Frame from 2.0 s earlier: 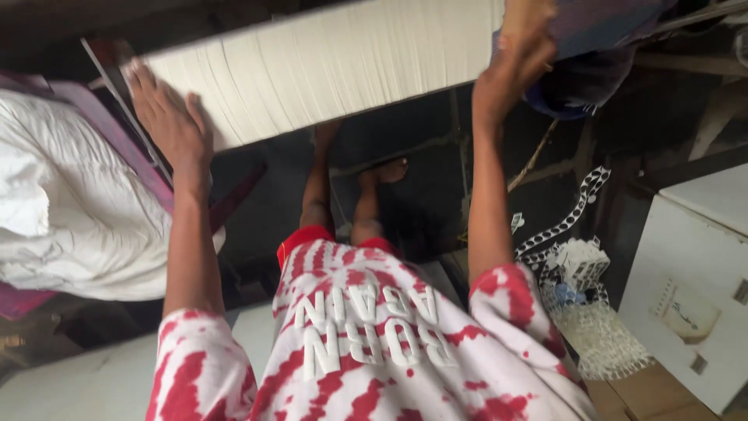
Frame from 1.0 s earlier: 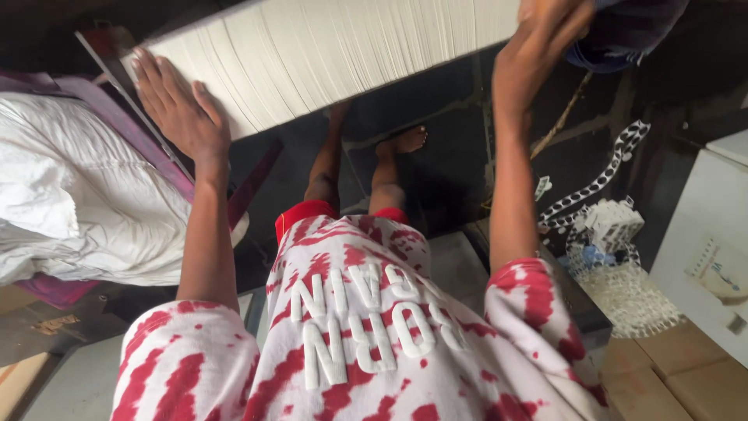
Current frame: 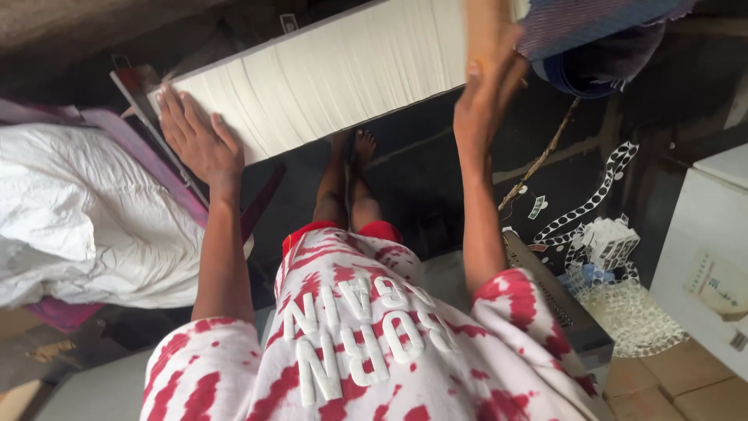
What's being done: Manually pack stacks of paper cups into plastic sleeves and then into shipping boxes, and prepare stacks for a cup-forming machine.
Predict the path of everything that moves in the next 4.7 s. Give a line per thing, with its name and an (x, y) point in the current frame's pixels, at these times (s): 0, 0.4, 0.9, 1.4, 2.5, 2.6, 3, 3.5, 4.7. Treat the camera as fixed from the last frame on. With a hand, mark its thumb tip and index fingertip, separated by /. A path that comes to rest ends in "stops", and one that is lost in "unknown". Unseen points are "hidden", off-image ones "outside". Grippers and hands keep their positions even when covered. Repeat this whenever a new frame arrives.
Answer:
brown tape-wrapped block: (489, 33) (485, 31) (404, 40) (413, 41) (350, 50) (363, 63) (335, 72) (284, 78) (217, 114)
left hand: (213, 114)/(180, 90) (214, 116)/(183, 92) (213, 114)/(179, 91) (213, 117)/(180, 94) (210, 110)/(174, 87) (212, 114)/(177, 93) (211, 114)/(177, 93) (209, 110)/(173, 88) (285, 266)/(285, 256)
right hand: (464, 71)/(504, 33) (457, 68)/(498, 43) (414, 78)/(426, 50) (402, 97)/(431, 61) (350, 101)/(363, 65) (354, 105)/(371, 79) (329, 116)/(346, 90) (309, 115)/(311, 90) (234, 149)/(232, 117)

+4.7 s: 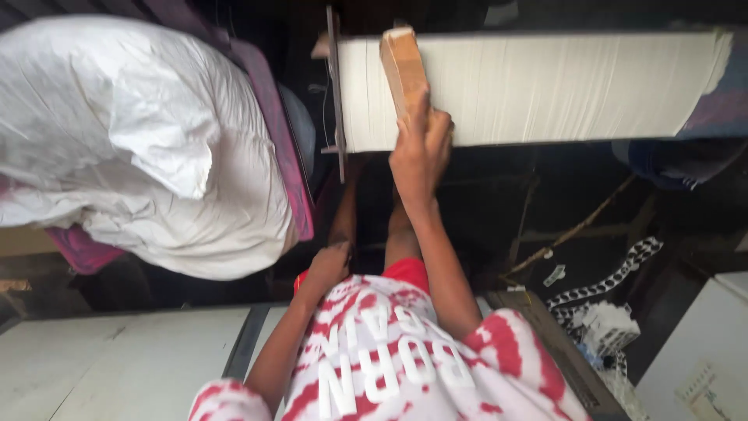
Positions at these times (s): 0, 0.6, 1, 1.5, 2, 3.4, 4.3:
brown tape-wrapped block: (406, 72) (370, 57) (363, 60) (418, 24) hidden hidden hidden
left hand: (345, 254)/(346, 243) (337, 213)/(341, 197) (317, 177)/(321, 162) (302, 200)/(306, 189) (302, 208)/(300, 193) (329, 379)/(340, 364) (365, 392)/(368, 392)
right hand: (399, 116)/(425, 81) (382, 114)/(395, 94) (360, 116)/(374, 86) (445, 77)/(483, 30) unknown

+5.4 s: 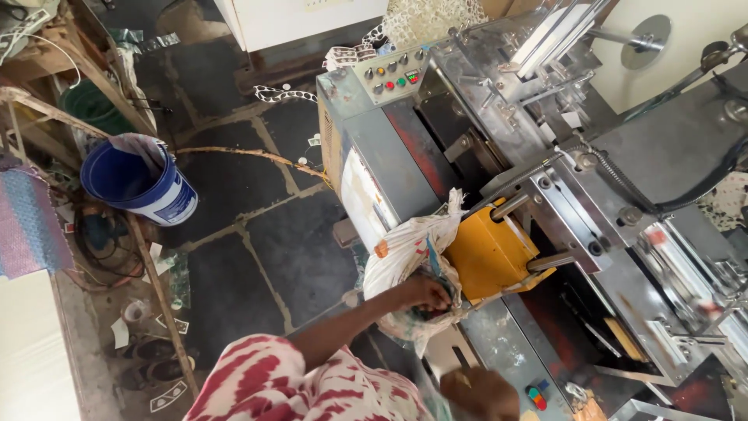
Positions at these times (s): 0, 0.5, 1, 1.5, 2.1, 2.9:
clear plastic sleeve with green print: hidden (421, 335) (441, 357) (484, 420) outside (518, 414)
left hand: (443, 303)/(446, 302) (418, 336)/(426, 321) (442, 352)/(444, 344) (489, 414)/(495, 406) outside (507, 415)/(517, 413)
right hand: (458, 388)/(461, 398) (423, 322)/(439, 340) (456, 358)/(462, 357) outside outside outside/(547, 414)

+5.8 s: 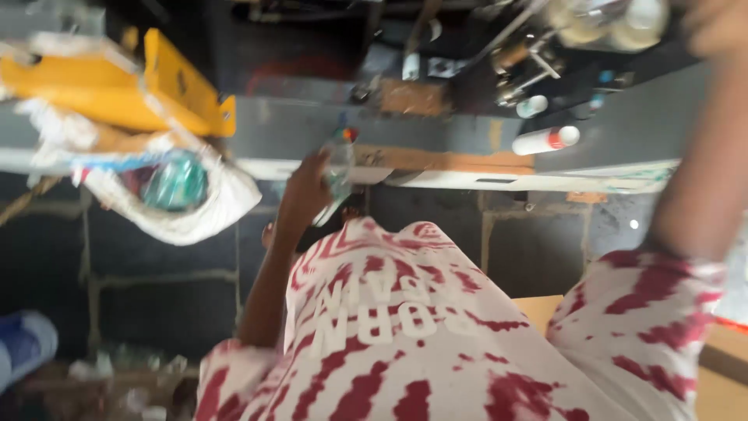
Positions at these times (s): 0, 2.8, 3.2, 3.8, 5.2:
clear plastic sleeve with green print: (338, 171) (230, 142) (230, 142) hidden (251, 193)
long stack of red and white paper cups: hidden (278, 120) (279, 117) (297, 118) (259, 200)
left hand: (323, 183)/(328, 154) (327, 132)/(335, 107) (335, 139)/(338, 108) (275, 148)/(253, 89) (305, 122)/(316, 105)

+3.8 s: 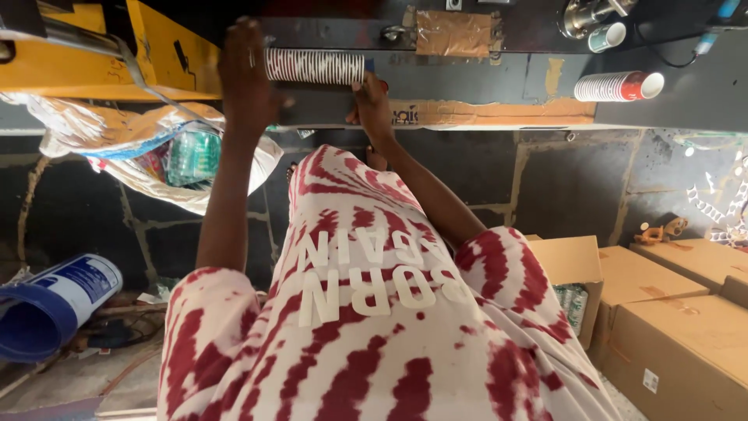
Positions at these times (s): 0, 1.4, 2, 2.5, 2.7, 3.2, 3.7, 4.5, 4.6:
clear plastic sleeve with green print: hidden (272, 172) (260, 192) (320, 203) (351, 196) (346, 132) (349, 162) (380, 169) (380, 168)
long stack of red and white paper cups: (312, 67) (278, 170) (267, 185) (405, 174) (410, 170) (422, 161) (361, 155) hidden hidden
left hand: (290, 98)/(257, 28) (323, 81)/(334, 53) (350, 215)/(386, 118) (373, 194)/(372, 148) (389, 183)/(393, 159) (337, 149)/(339, 144) (347, 161)/(339, 149) (369, 171)/(370, 160) (365, 173)/(370, 159)
right hand: (353, 81)/(350, 77) (340, 163)/(339, 133) (342, 170)/(335, 142) (327, 210)/(317, 202) (330, 229)/(342, 217) (389, 165)/(392, 143) (373, 184)/(359, 145) (396, 163)/(393, 161) (405, 160)/(400, 161)

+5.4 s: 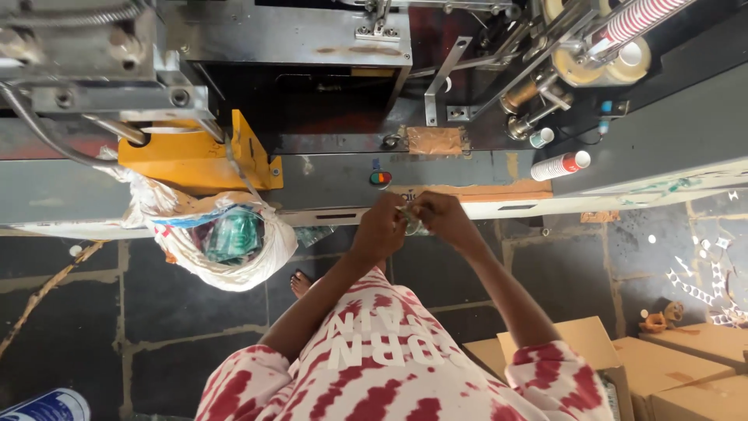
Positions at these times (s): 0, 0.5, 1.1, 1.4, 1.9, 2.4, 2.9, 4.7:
clear plastic sleeve with green print: (410, 219) (397, 243) (438, 238) (402, 223) (420, 230) (478, 249) (537, 256) hidden
long stack of red and white paper cups: hidden (402, 249) (438, 239) (447, 242) (461, 246) (478, 251) (538, 265) hidden
left hand: (403, 217)/(403, 206) (373, 227)/(381, 218) (384, 226)/(384, 221) (401, 228)/(397, 222) (411, 224)/(412, 222) (486, 239)/(485, 240) (539, 244)/(543, 251) (407, 245)/(404, 234)
right hand: (414, 209)/(411, 212) (389, 223)/(396, 212) (391, 230)/(392, 225) (408, 224)/(415, 221) (431, 232)/(436, 221) (493, 243)/(500, 239) (536, 270)/(591, 254) unknown

